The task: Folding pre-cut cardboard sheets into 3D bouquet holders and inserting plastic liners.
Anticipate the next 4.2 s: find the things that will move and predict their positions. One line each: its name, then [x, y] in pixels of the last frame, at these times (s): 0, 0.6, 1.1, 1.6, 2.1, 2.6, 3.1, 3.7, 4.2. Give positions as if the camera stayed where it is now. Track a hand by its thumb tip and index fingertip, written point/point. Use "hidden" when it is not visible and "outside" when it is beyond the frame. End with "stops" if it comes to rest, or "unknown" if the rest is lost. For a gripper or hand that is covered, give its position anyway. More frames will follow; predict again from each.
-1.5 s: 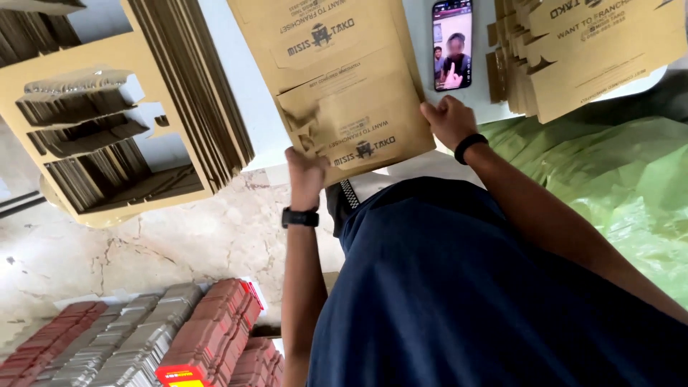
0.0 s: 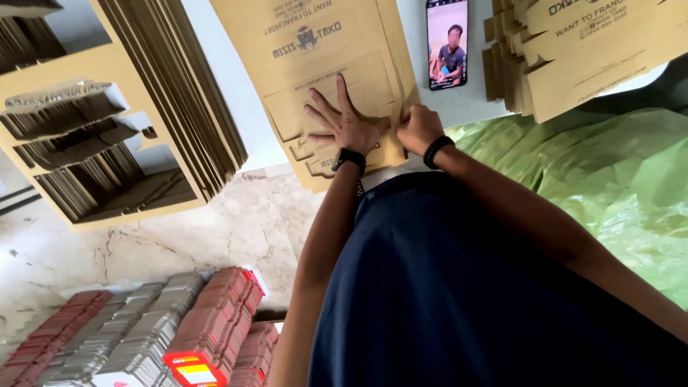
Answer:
left hand: [393, 126]/[338, 78] [393, 145]/[355, 80] [389, 144]/[355, 81] [388, 143]/[355, 83] [383, 144]/[356, 85] [387, 129]/[339, 70] [371, 121]/[339, 70] [363, 126]/[342, 69] [365, 127]/[340, 69]
right hand: [397, 128]/[404, 124] [401, 134]/[403, 134] [392, 124]/[386, 132] [389, 126]/[392, 136] [390, 128]/[388, 140] [375, 108]/[396, 118] [373, 113]/[389, 118] [372, 111]/[381, 117] [390, 93]/[384, 112]

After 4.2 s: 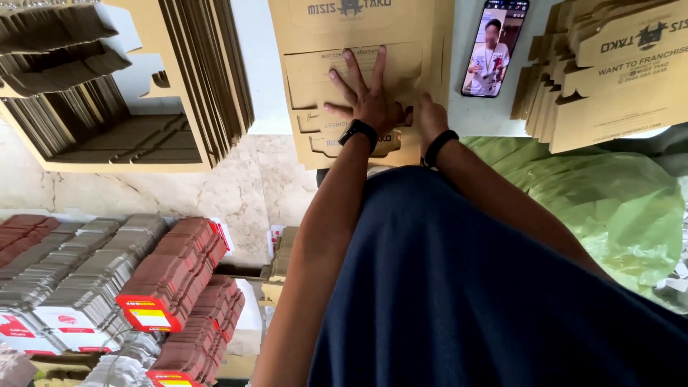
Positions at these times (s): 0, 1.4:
right hand: [424, 88]/[412, 106] [433, 95]/[434, 104]

